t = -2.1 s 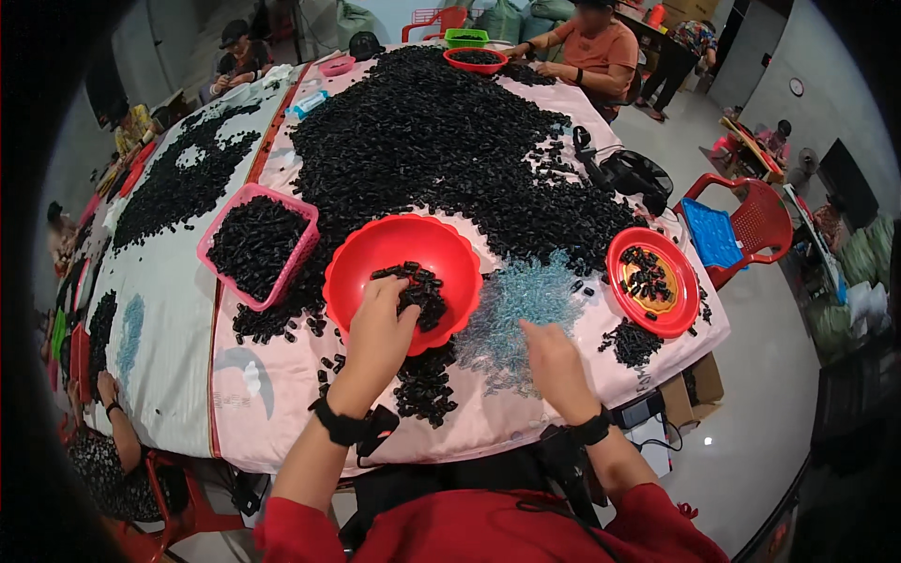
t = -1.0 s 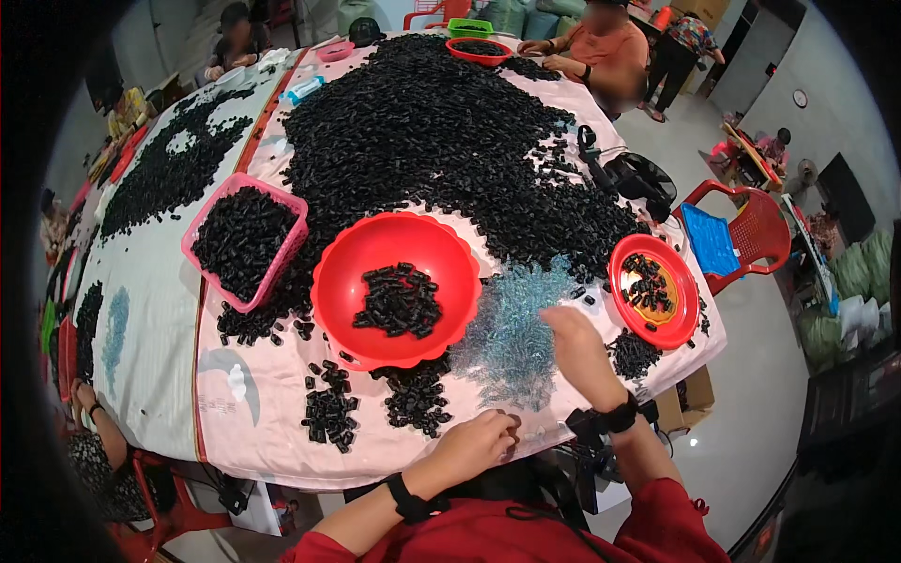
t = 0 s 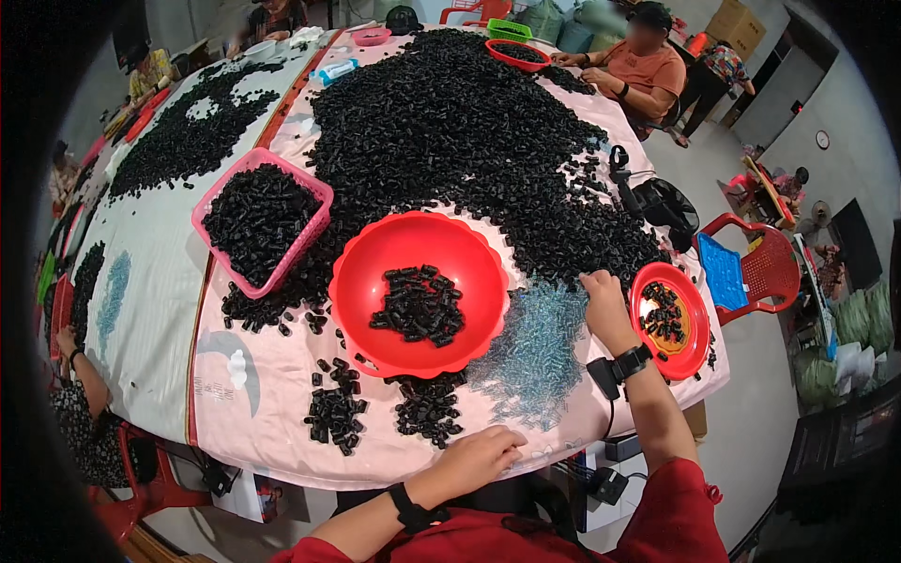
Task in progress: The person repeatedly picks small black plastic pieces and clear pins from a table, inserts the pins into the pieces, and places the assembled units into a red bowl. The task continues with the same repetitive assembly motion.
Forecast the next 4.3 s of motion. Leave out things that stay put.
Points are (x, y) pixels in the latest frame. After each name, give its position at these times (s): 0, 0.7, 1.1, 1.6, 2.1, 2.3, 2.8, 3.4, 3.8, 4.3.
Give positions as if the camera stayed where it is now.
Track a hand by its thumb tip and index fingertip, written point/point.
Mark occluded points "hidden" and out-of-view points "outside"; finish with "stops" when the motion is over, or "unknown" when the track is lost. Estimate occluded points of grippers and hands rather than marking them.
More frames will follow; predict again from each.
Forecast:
right hand: (593, 297)/(579, 282) (591, 297)/(574, 282) (582, 312)/(567, 293) (572, 339)/(550, 316) (620, 292)/(612, 270) (619, 301)/(608, 284) (613, 315)/(605, 301) (599, 289)/(604, 291) (591, 311)/(593, 314) (595, 305)/(597, 308)

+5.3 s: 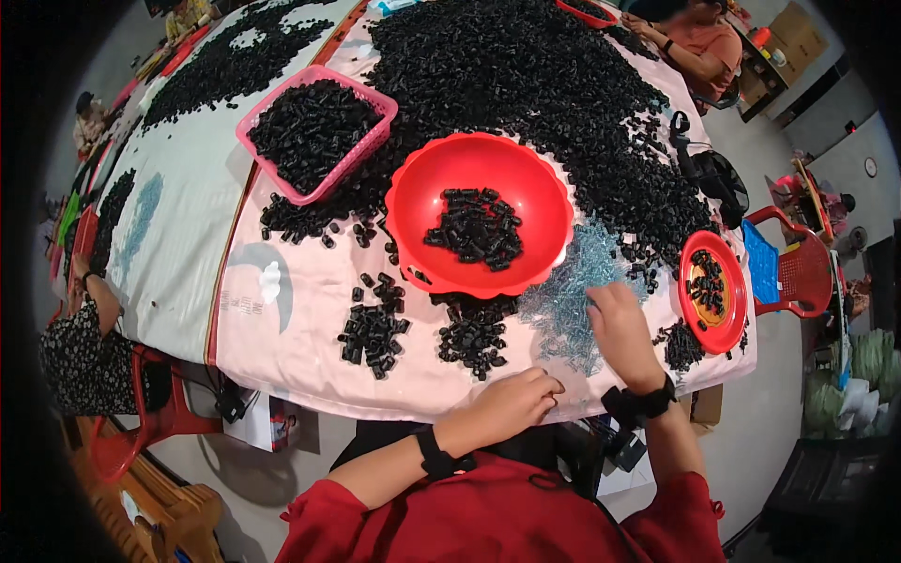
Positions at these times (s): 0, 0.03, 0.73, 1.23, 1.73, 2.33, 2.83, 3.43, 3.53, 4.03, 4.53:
small black plastic piece: hidden hidden hidden hidden hidden hidden (432, 324) hidden hidden hidden (489, 400)
left hand: (550, 403)/(556, 391) (550, 405)/(556, 392) (519, 430)/(524, 418) (492, 397)/(491, 382) (441, 326)/(452, 310) (432, 327)/(441, 313) (423, 332)/(428, 315) (476, 388)/(483, 382) (476, 393)/(484, 386) (482, 403)/(491, 396) (488, 407)/(502, 398)
right hand: (596, 307)/(591, 294) (590, 311)/(585, 298) (572, 328)/(572, 320) (574, 325)/(580, 324) (581, 330)/(579, 320) (584, 332)/(585, 322) (583, 329)/(582, 318) (589, 332)/(587, 321) (586, 340)/(585, 329) (548, 361)/(541, 349) (576, 335)/(571, 325)

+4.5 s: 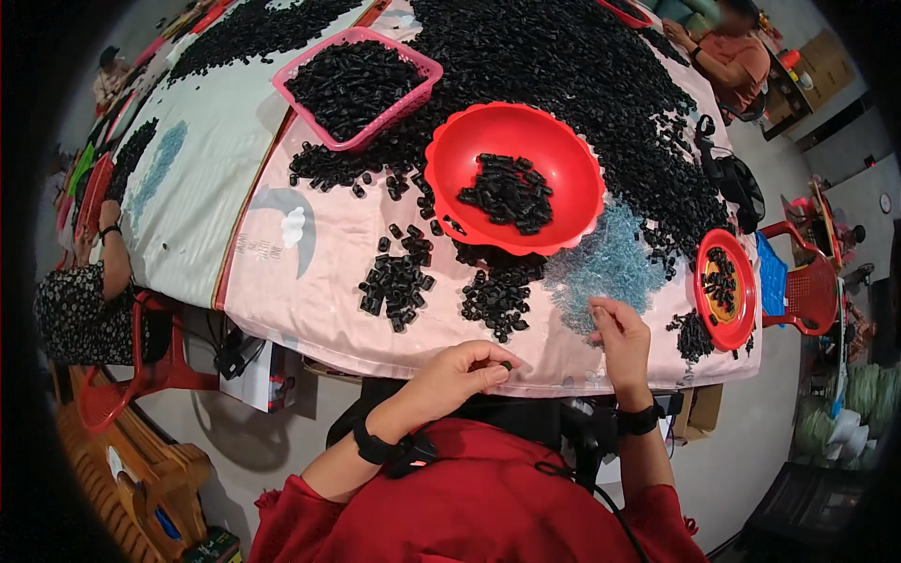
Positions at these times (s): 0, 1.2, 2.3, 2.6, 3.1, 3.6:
small black plastic piece: (505, 366) (509, 365) (508, 358) (519, 381) (509, 378) (511, 392)
clear plastic pin: (591, 307) (519, 363) hidden hidden hidden hidden
left hand: (504, 372)/(518, 365) (499, 367)/(511, 354) (504, 361)/(509, 350) (511, 386)/(517, 376) (506, 386)/(517, 372) (509, 402)/(522, 389)
right hand: (595, 310)/(590, 301) (531, 370)/(522, 356) (522, 376)/(508, 343) (542, 318)/(522, 278) (537, 316)/(518, 289) (533, 316)/(522, 296)

